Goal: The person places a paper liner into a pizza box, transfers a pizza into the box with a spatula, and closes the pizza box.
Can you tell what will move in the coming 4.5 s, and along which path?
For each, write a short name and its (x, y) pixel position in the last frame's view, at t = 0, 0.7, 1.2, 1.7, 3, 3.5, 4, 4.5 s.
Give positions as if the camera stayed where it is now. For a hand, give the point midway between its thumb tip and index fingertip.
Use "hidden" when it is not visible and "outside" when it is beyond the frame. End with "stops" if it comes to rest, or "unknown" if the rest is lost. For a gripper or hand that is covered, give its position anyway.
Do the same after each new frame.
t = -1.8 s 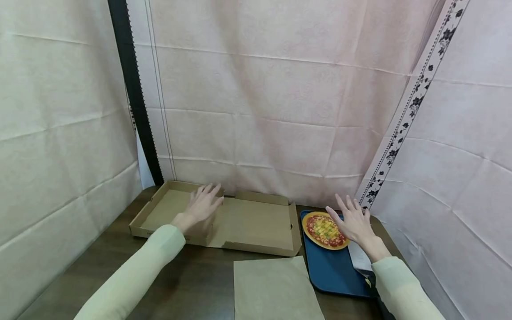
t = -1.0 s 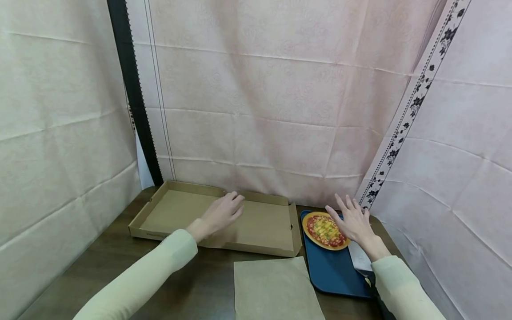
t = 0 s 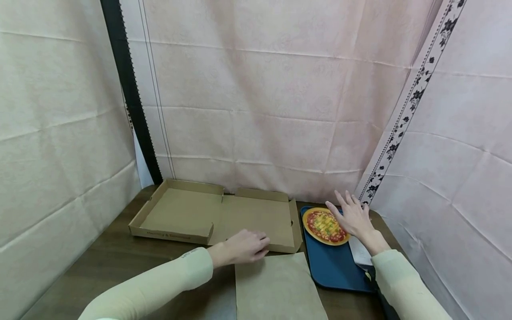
brown paper liner: (278, 290) (278, 290) (279, 290) (281, 290) (280, 293) (282, 291) (281, 281) (281, 263)
left hand: (263, 250) (263, 265) (265, 263) (266, 263) (268, 263) (269, 253) (266, 241) (263, 227)

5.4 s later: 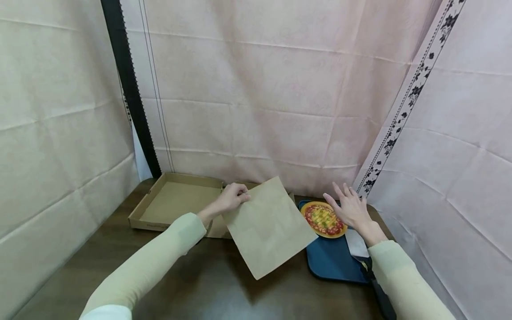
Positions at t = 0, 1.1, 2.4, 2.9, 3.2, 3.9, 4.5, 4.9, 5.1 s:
brown paper liner: (268, 226) (255, 208) (236, 196) (229, 194) (224, 193) (212, 188) (201, 188) (196, 187) (194, 188)
left hand: (247, 199) (230, 186) (208, 181) (201, 180) (196, 179) (182, 179) (171, 179) (167, 180) (165, 180)

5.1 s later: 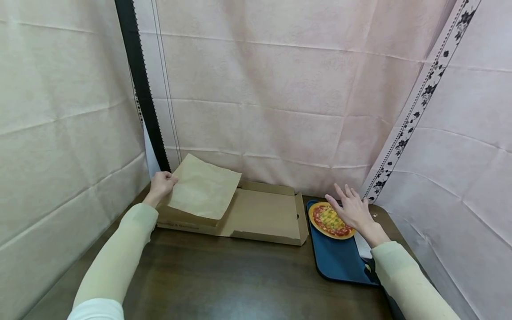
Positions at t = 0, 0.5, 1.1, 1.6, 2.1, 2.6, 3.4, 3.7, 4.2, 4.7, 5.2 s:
brown paper liner: (203, 188) (200, 188) (196, 188) (195, 190) (194, 191) (193, 194) (193, 196) (195, 197) (195, 199) stops
left hand: (175, 179) (170, 182) (166, 183) (164, 185) (164, 186) (164, 189) (166, 190) (165, 190) (166, 191) (164, 193) (161, 195)

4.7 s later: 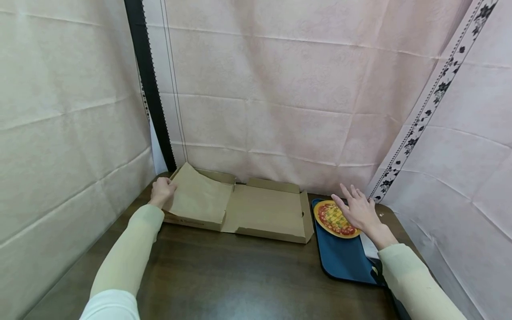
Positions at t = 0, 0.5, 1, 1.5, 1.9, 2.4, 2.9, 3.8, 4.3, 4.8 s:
left hand: (170, 188) (166, 190) (167, 190) (166, 189) (167, 193) (172, 195) (182, 207) stops

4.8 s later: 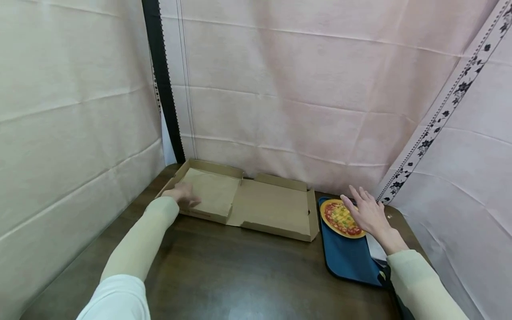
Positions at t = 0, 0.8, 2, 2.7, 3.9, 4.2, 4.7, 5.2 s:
left hand: (192, 201) (228, 178) (303, 228) (324, 246) (331, 254) unknown
right hand: (345, 191) (355, 196) (355, 195) (354, 196) (354, 197) (355, 199) (356, 199) (362, 208)

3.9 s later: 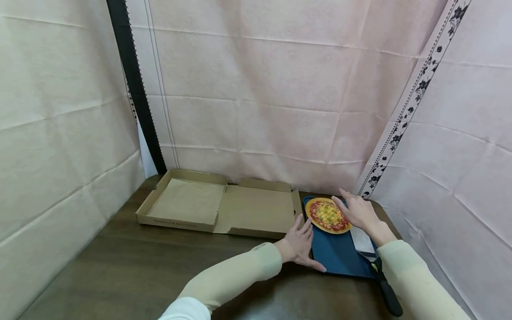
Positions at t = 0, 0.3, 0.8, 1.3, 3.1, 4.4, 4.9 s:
metal spatula with black handle: (375, 264) (375, 264) (375, 264) (375, 264) (390, 244) (393, 241) (390, 238)
right hand: (335, 194) (337, 195) (337, 195) (344, 203) (397, 246) (405, 248) (401, 246)

